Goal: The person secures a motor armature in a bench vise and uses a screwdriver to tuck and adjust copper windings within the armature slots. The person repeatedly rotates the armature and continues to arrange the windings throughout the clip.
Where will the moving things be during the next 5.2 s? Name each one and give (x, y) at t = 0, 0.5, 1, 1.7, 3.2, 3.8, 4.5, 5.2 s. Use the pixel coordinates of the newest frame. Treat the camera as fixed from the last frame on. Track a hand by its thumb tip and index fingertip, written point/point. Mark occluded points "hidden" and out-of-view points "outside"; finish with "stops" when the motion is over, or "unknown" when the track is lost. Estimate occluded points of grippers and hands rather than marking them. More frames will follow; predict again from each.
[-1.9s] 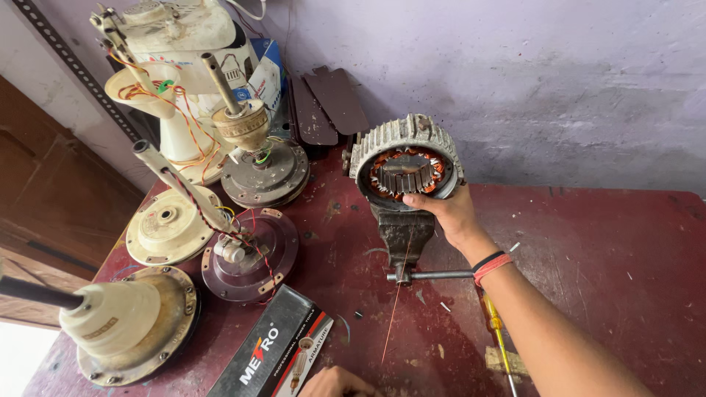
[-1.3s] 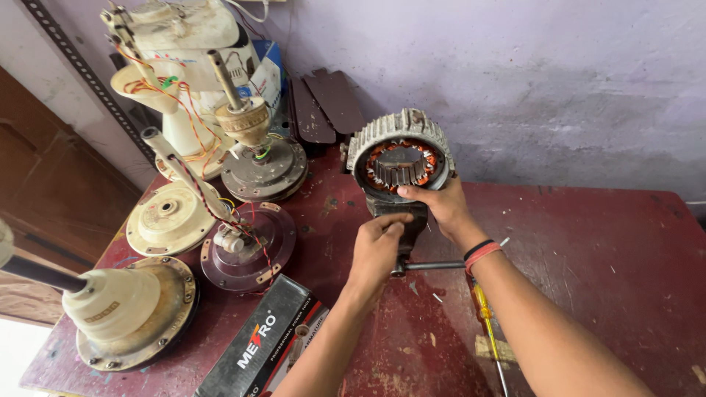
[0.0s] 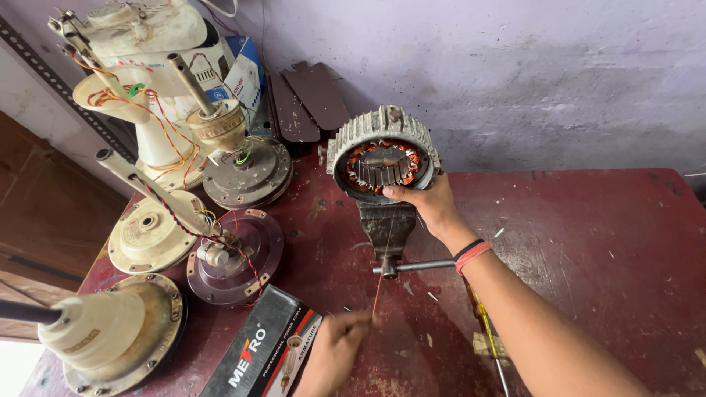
thin copper wire strand: (383, 270) (385, 274) (385, 274) (385, 274) (403, 302) (382, 264) (394, 262) (380, 272)
left hand: (363, 326)/(377, 318) (356, 374)/(358, 337) (369, 202)/(338, 155) (383, 192)/(380, 169) (374, 192)/(364, 170) (377, 190)/(373, 169) (375, 187)/(375, 168) (376, 191)/(361, 162)
right hand: (387, 192)/(395, 158) (386, 192)/(396, 158) (387, 189)/(400, 160) (387, 185)/(396, 161) (401, 213)/(401, 227) (383, 169)/(386, 176) (377, 275)/(389, 263) (384, 213)/(389, 206)

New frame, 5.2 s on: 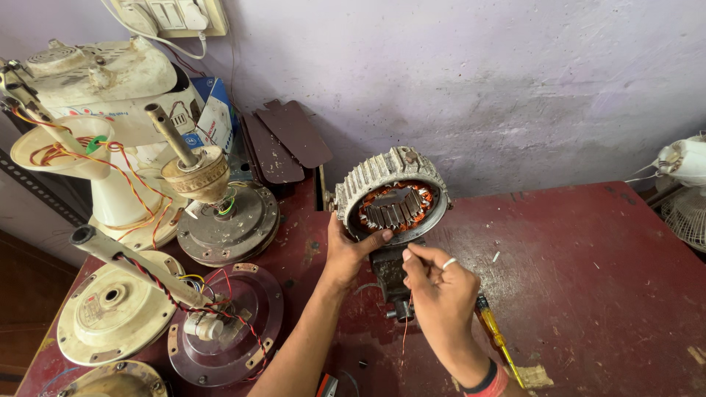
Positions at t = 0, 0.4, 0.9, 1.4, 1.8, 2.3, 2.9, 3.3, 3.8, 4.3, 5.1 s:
thin copper wire strand: (406, 320) (406, 320) (411, 327) (424, 330) (419, 330) (424, 327) (421, 266) (419, 278) (405, 303) (392, 284) (392, 284)
left hand: (390, 233)/(367, 203) (388, 233)/(366, 202) (389, 232)/(377, 207) (397, 242)/(386, 204) (397, 243)/(385, 207) (398, 243)/(387, 210) (399, 240)/(382, 204) (399, 240)/(385, 208) stops
right hand: (407, 257)/(409, 248) (404, 252)/(405, 239) (407, 255)/(406, 243) (415, 264)/(417, 255) (414, 254)/(416, 248) (422, 272)/(421, 262) (424, 287)/(424, 274) (423, 297)/(422, 283) (405, 376)/(403, 371) (450, 253)/(490, 203) (400, 233)/(399, 199)

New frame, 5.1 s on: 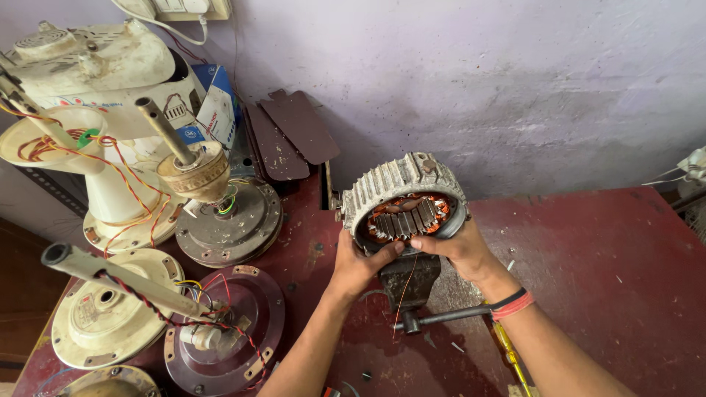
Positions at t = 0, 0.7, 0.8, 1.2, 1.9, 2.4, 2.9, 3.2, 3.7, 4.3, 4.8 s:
thin copper wire strand: (404, 292) (404, 292) (404, 292) (404, 292) (404, 292) (409, 304) (416, 316) (420, 325) (413, 266) (417, 303) (421, 306)
left hand: (405, 247)/(397, 219) (413, 251)/(399, 217) (412, 252)/(398, 216) (409, 246)/(391, 213) (406, 244)/(383, 213) (409, 287)/(376, 285) unknown

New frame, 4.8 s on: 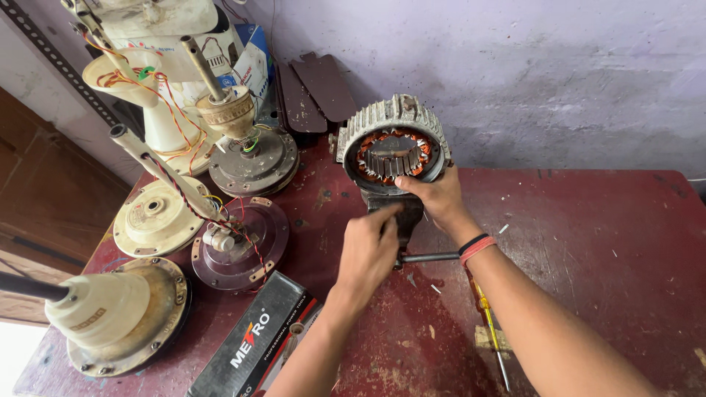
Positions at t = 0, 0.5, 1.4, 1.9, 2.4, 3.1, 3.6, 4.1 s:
left hand: (390, 221)/(400, 208) (376, 348)/(381, 326) (462, 357)/(452, 316) (414, 321)/(401, 285) (385, 185)/(368, 146) (393, 186)/(388, 157) stops
right hand: (398, 181)/(406, 156) (396, 182)/(406, 153) (400, 181)/(412, 152) (399, 180)/(408, 154) (399, 179)/(408, 158) (395, 184)/(406, 156) (440, 209)/(460, 190) (480, 335)/(488, 334)

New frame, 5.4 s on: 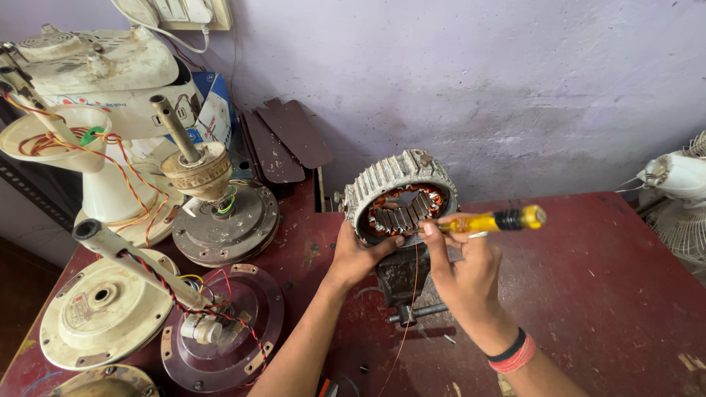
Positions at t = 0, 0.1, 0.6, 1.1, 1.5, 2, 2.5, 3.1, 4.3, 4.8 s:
yellow-handled screwdriver: (474, 224) (477, 235) (508, 263) (477, 239) (438, 204) (435, 197) (489, 243) (487, 280) (449, 291) (442, 281)
right hand: (430, 230)/(436, 226) (434, 234)/(442, 230) (454, 251)/(463, 242) (434, 237)/(441, 232) (416, 222)/(426, 215) (416, 219)/(427, 217) (438, 240)/(449, 234) (436, 254)/(449, 250) (422, 255)/(433, 257) (417, 246)/(427, 253)

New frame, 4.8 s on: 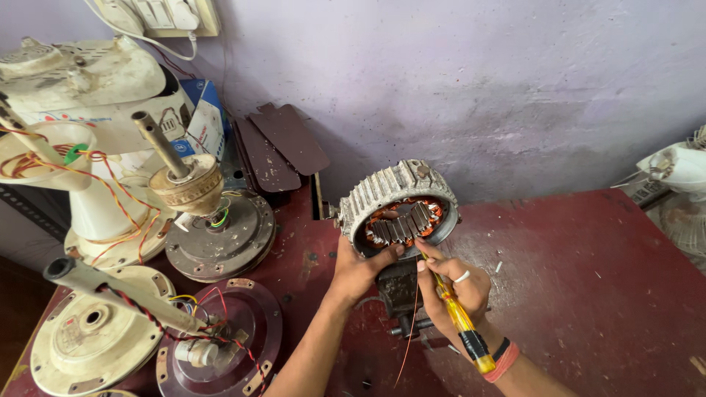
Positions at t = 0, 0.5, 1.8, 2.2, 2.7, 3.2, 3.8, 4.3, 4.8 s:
yellow-handled screwdriver: (450, 302) (455, 314) (518, 342) (473, 347) stops
right hand: (422, 263)/(433, 270) (424, 272)/(435, 281) (499, 332)/(523, 350) (494, 252)/(511, 212) (416, 245)/(414, 202) (412, 242)/(410, 201) (415, 250)/(413, 203) (411, 247)/(411, 206) (411, 249)/(409, 215)

